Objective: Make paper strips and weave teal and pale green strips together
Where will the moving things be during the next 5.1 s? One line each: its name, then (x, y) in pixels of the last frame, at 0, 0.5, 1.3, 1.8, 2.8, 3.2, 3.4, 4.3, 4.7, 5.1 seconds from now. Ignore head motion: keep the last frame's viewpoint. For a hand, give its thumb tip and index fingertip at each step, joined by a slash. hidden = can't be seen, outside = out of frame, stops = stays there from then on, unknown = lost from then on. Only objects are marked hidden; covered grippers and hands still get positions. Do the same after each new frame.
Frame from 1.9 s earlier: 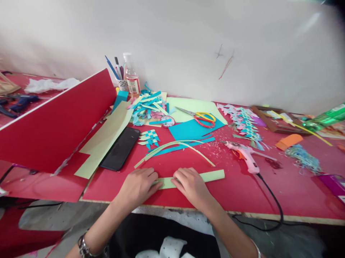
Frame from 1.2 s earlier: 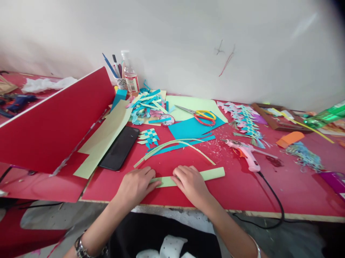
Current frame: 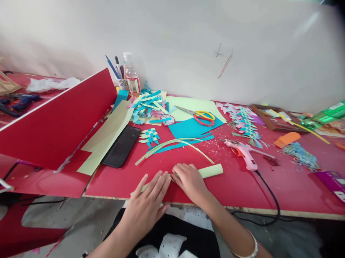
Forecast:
left hand: (170, 201)/(173, 179) (176, 210)/(174, 180) (164, 208)/(162, 181) (181, 209)/(179, 180) unknown
right hand: (173, 173)/(176, 177) (174, 173)/(178, 176) (175, 173)/(178, 176) (180, 176)/(183, 176) (216, 170)/(218, 175) (192, 193)/(187, 172) (180, 204)/(178, 177) (203, 196)/(200, 176) (176, 204)/(174, 180) (214, 193)/(207, 177)

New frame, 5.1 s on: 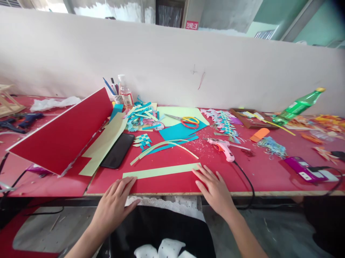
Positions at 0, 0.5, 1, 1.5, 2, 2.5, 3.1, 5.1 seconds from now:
folded pale green paper strip: (162, 171) (162, 175) (168, 183) (169, 179) (159, 181) (163, 184) (162, 179) (169, 163)
left hand: (137, 198)/(136, 179) (142, 195)/(148, 175) (149, 183)/(154, 179) (163, 178)/(158, 184) (149, 180)/(136, 187) (156, 183)/(152, 187) (132, 173)/(129, 178) (103, 153)/(94, 156)
right hand: (197, 182)/(192, 170) (166, 189)/(163, 174) (170, 182)/(168, 186) (172, 173)/(173, 177) (201, 173)/(200, 178) (172, 183)/(174, 188) (187, 176)/(192, 183) (190, 173)/(194, 181)

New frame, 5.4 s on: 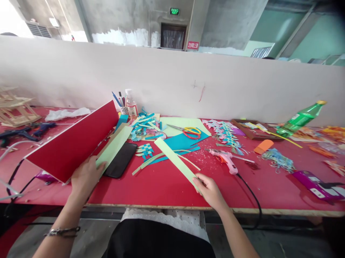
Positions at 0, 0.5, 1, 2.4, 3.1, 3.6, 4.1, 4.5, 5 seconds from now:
folded pale green paper strip: (178, 163) (180, 162) (158, 181) (169, 199) (167, 196) (166, 193) (165, 192) (166, 185) (166, 186)
long notched pale green paper sheet: (112, 148) (105, 145) (104, 150) stops
left hand: (106, 160)/(99, 160) (91, 156)/(88, 153) (164, 181)/(168, 178) (170, 198)/(160, 203) (162, 195)/(159, 197) (163, 199)/(168, 187) (163, 190)/(163, 190) (164, 187)/(168, 183) (162, 190)/(162, 188)
right hand: (193, 178)/(194, 186) (194, 174)/(193, 179) (176, 186)/(175, 191) (180, 196)/(181, 202) (176, 203)/(176, 191) (177, 197)/(175, 194) (177, 194)/(175, 191) (171, 197)/(167, 190) (167, 193)/(170, 196)

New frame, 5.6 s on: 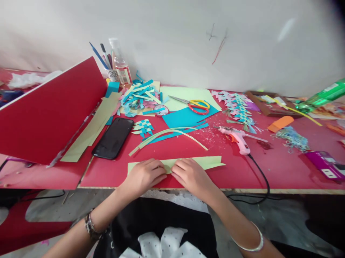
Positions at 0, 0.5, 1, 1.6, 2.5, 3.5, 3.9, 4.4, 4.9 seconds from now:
folded pale green paper strip: (174, 166) (169, 166) (169, 166) (167, 166) (168, 167) (174, 165) (174, 165) (173, 165) (161, 167)
left hand: (165, 175)/(165, 175) (152, 170)/(148, 173) (151, 171)/(144, 175) (149, 175)/(147, 177) (142, 172)/(134, 177) (161, 188)/(164, 176) (170, 194)/(174, 174) (172, 195)/(174, 173) (185, 169)/(182, 171)
right hand: (174, 172)/(177, 175) (172, 170)/(176, 172) (167, 170)/(172, 172) (164, 172)/(168, 177) (164, 169)/(170, 173) (166, 169)/(170, 171) (186, 168)/(191, 170) (203, 166)/(209, 169) (193, 170)/(195, 171)

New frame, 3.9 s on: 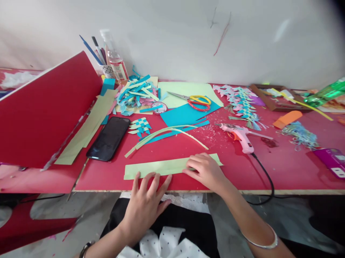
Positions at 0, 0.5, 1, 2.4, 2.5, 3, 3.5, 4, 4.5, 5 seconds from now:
folded pale green paper strip: (172, 166) (172, 166) (159, 169) (162, 167) (162, 168) (158, 168) (161, 170) stops
left hand: (168, 197)/(172, 176) (170, 198)/(172, 175) (184, 171)/(181, 172) (146, 173)/(140, 175) (139, 175)/(132, 177) (116, 175)/(119, 171) (180, 202)/(184, 177) (180, 197)/(184, 174) (181, 203)/(184, 176) (174, 201)/(178, 177)
right hand: (184, 169)/(190, 171) (202, 167)/(209, 170) (192, 172)/(194, 173) (204, 168)/(209, 170) (204, 167)/(209, 171) (204, 167)/(209, 171) (192, 174)/(191, 171) (185, 171)/(189, 172) (187, 172)/(191, 172) (201, 169)/(205, 171)

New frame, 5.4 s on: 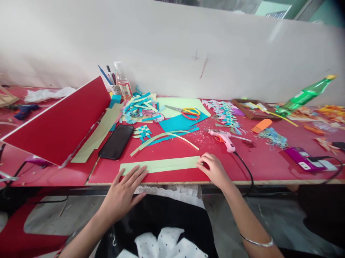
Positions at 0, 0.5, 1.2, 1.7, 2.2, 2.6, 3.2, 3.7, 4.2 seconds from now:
folded pale green paper strip: (162, 166) (161, 166) (163, 167) (165, 166) (163, 167) (165, 166) (164, 173) (167, 177) (161, 172)
left hand: (146, 192)/(150, 172) (121, 192)/(120, 173) (160, 171)/(162, 169) (152, 172)/(152, 171) (130, 173)/(130, 173) (129, 172)/(130, 170) (134, 171)/(137, 166) (168, 177)/(162, 178) (151, 167)/(144, 173)
right hand: (198, 164)/(201, 166) (198, 164)/(201, 166) (191, 165)/(190, 162) (169, 171)/(168, 169) (198, 167)/(197, 166) (206, 165)/(203, 166) (169, 182)/(165, 176) (174, 173)/(173, 179) (200, 162)/(198, 168)

